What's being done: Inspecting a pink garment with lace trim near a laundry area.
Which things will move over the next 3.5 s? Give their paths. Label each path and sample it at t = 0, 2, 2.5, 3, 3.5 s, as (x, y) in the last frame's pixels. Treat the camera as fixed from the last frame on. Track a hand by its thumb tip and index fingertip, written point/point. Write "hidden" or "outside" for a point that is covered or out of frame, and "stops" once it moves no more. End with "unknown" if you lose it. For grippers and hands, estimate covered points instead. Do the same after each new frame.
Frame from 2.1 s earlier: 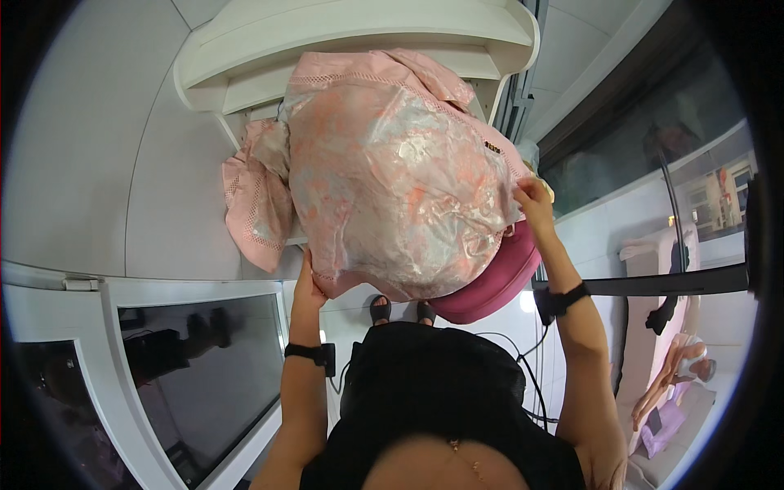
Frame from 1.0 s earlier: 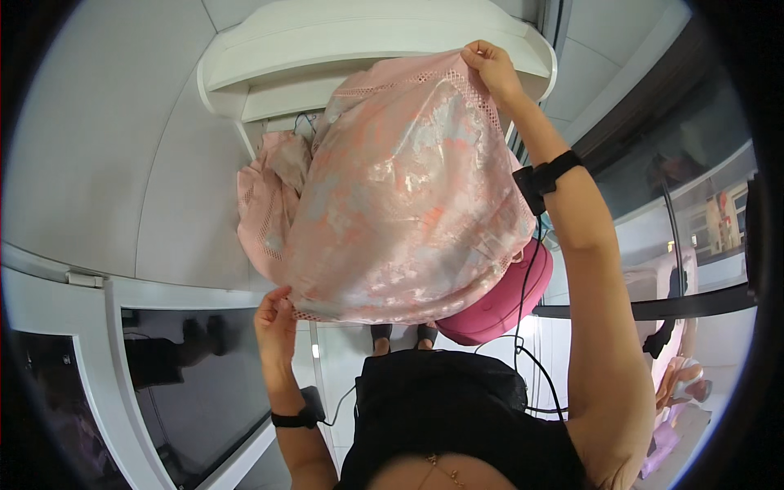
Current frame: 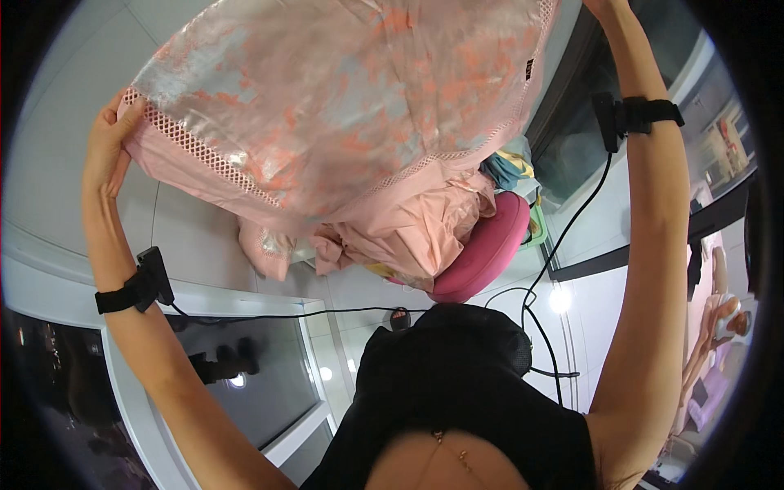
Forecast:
shiny pink floral pillowcase with lace trim: (343, 98) (347, 320) (239, 220) (267, 267) (267, 267)
large pink duvet cover with satin panel: (410, 227) (410, 227) (410, 227) (353, 150) (304, 157)
left hand: (137, 90)/(149, 80) (317, 248)/(299, 245) (184, 146)/(168, 153) (334, 196)/(330, 199) (233, 192)/(239, 189)
right hand: outside (339, 230)/(325, 224) (419, 195)/(417, 184) (412, 197)/(418, 174) (443, 106)/(442, 111)

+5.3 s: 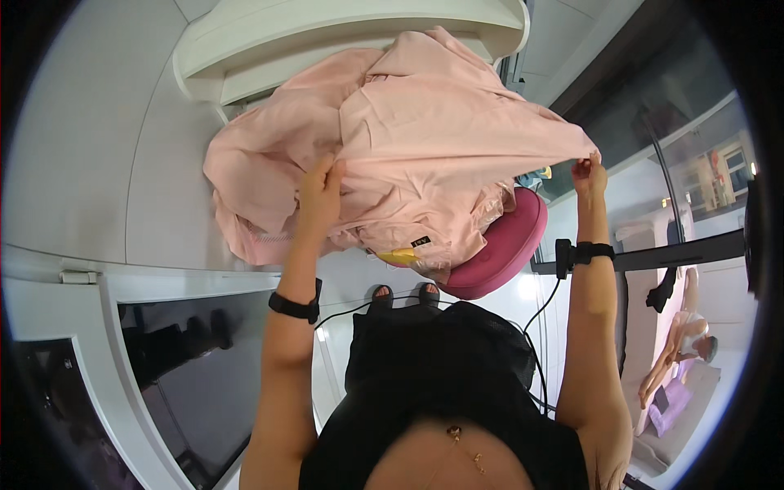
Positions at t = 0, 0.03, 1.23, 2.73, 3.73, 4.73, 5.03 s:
large pink duvet cover with satin panel: (392, 145) (391, 145) (370, 157) (374, 153) (444, 141) (428, 89) (423, 126)
left hand: (346, 158)/(340, 166) (343, 166)/(336, 175) (332, 179)/(335, 195) (326, 210)/(323, 221) (387, 76)/(387, 54) outside (333, 40)/(322, 18)
right hand: (591, 148)/(589, 151) (589, 150)/(588, 153) (455, 164)/(456, 146) (481, 147)/(483, 140) (535, 143)/(548, 130) (628, 81)/(620, 79) (573, 125)/(578, 124)

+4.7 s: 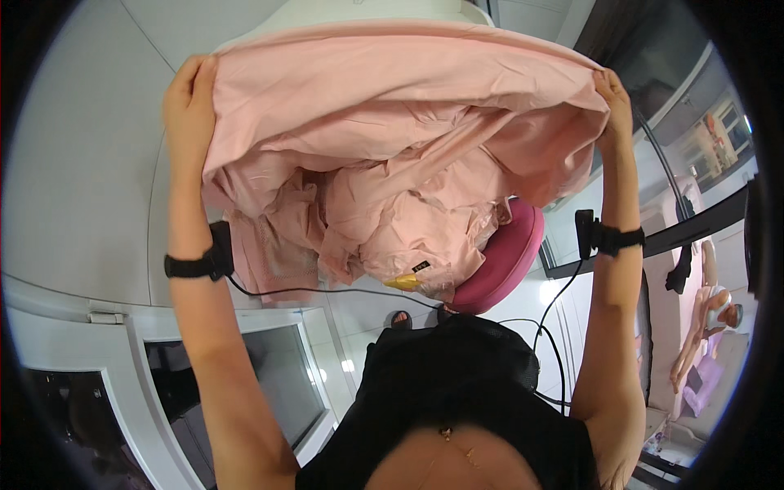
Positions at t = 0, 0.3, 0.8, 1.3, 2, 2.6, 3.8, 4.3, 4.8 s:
large pink duvet cover with satin panel: (392, 129) (403, 158) (408, 167) (389, 150) (411, 168) (390, 166) (404, 186) (394, 187) (421, 189)
left hand: (208, 57)/(211, 67) (308, 91)/(296, 71) (310, 164)/(302, 138) (254, 80)/(252, 88) (315, 135)/(302, 129) (384, 235)/(379, 230) (351, 229)/(347, 231) (325, 285)/(321, 282) (381, 230)/(375, 215)
right hand: (596, 69)/(588, 70) (557, 126)/(562, 124) (453, 163)/(458, 149) (520, 82)/(520, 85) (574, 169)/(572, 171) (466, 158)/(444, 113) (406, 140)/(411, 109) (466, 131)/(471, 135) (488, 213)/(492, 216)

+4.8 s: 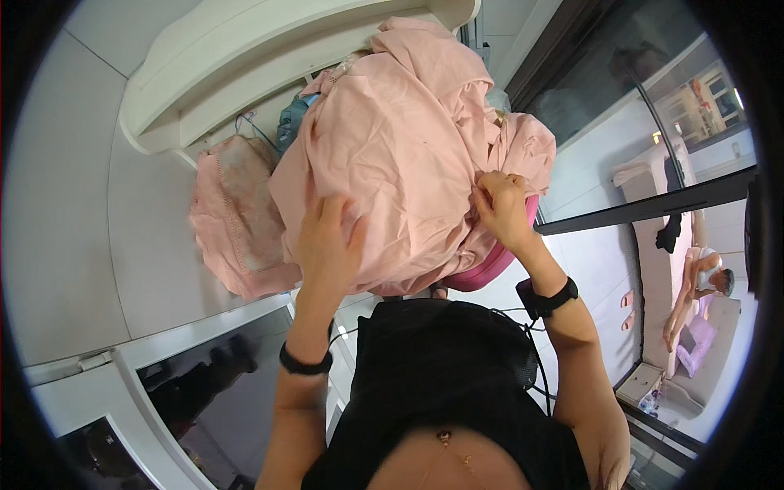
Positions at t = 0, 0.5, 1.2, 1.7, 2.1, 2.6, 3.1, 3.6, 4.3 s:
large pink duvet cover with satin panel: (402, 165) (412, 162) (374, 168) (389, 159) (412, 163) (407, 173) (411, 167) (427, 174) (443, 167)
left hand: (360, 219)/(352, 203) (419, 149)/(417, 142) (415, 189)/(415, 197) (464, 209)/(473, 215) (402, 194)/(402, 168) (251, 103)/(259, 112) (287, 77)/(287, 94) (304, 111)/(275, 103) (428, 183)/(429, 187)
right hand: (479, 187)/(483, 190) (475, 191)/(478, 191) (473, 188)/(473, 163) (482, 194)/(488, 188) (517, 157)/(540, 120) (545, 125)/(545, 127) (511, 171)/(518, 165) (509, 181)/(507, 183) (545, 190)/(538, 194)

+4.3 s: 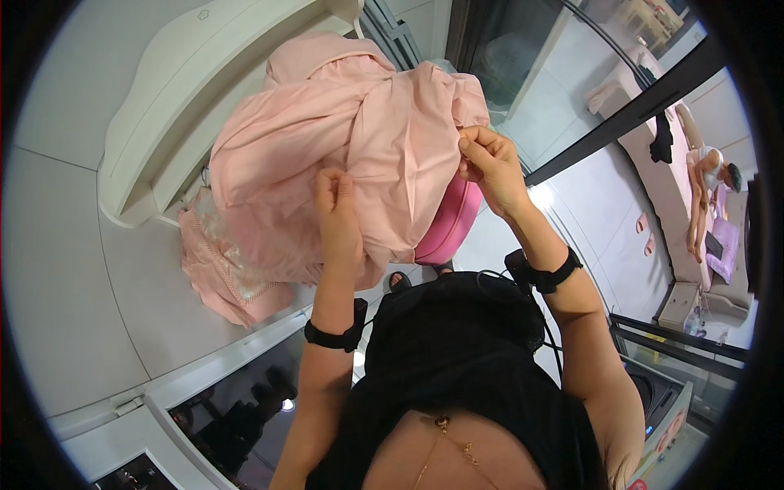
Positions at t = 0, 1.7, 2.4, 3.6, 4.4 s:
large pink duvet cover with satin panel: (349, 153) (339, 148) (321, 156) (271, 185) (246, 166)
left hand: (346, 172)/(348, 175) (245, 165)/(251, 161) (320, 148)/(260, 111) (210, 225)/(190, 224) (101, 215)/(102, 208)
right hand: (462, 136)/(457, 142) (502, 94)/(508, 85) (352, 55)/(341, 44) (336, 129)/(326, 90) (357, 151)/(356, 96)

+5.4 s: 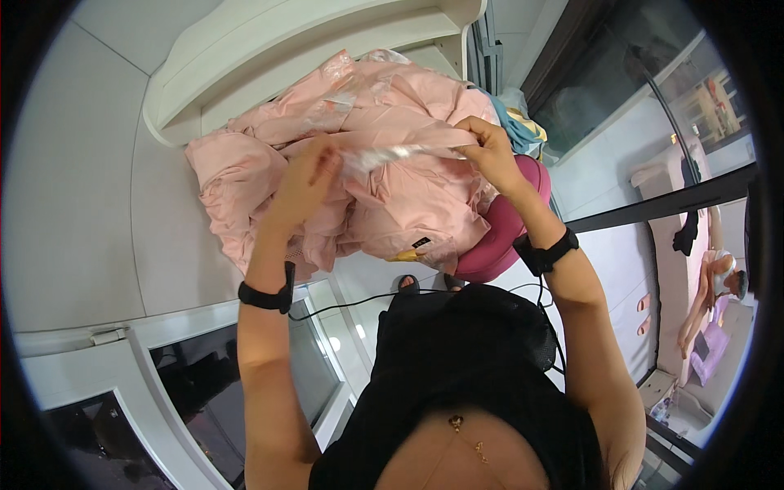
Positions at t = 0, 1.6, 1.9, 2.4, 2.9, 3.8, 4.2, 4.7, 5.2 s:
large pink duvet cover with satin panel: (343, 159) (380, 150) (380, 152) (401, 133) (444, 109) (419, 152) (409, 159) (395, 170) (383, 170)
left hand: (343, 156)/(339, 150) (83, 103)/(85, 105) (89, 126)/(89, 129) (98, 113)/(99, 115) (117, 46)/(121, 48) (315, 104)/(305, 95) (256, 118)/(245, 124) (290, 139)/(286, 140) (320, 186)/(312, 170)
right hand: (463, 141)/(457, 135) (565, 68)/(569, 73) (566, 104)/(572, 108) (622, 74)/(620, 76) unknown

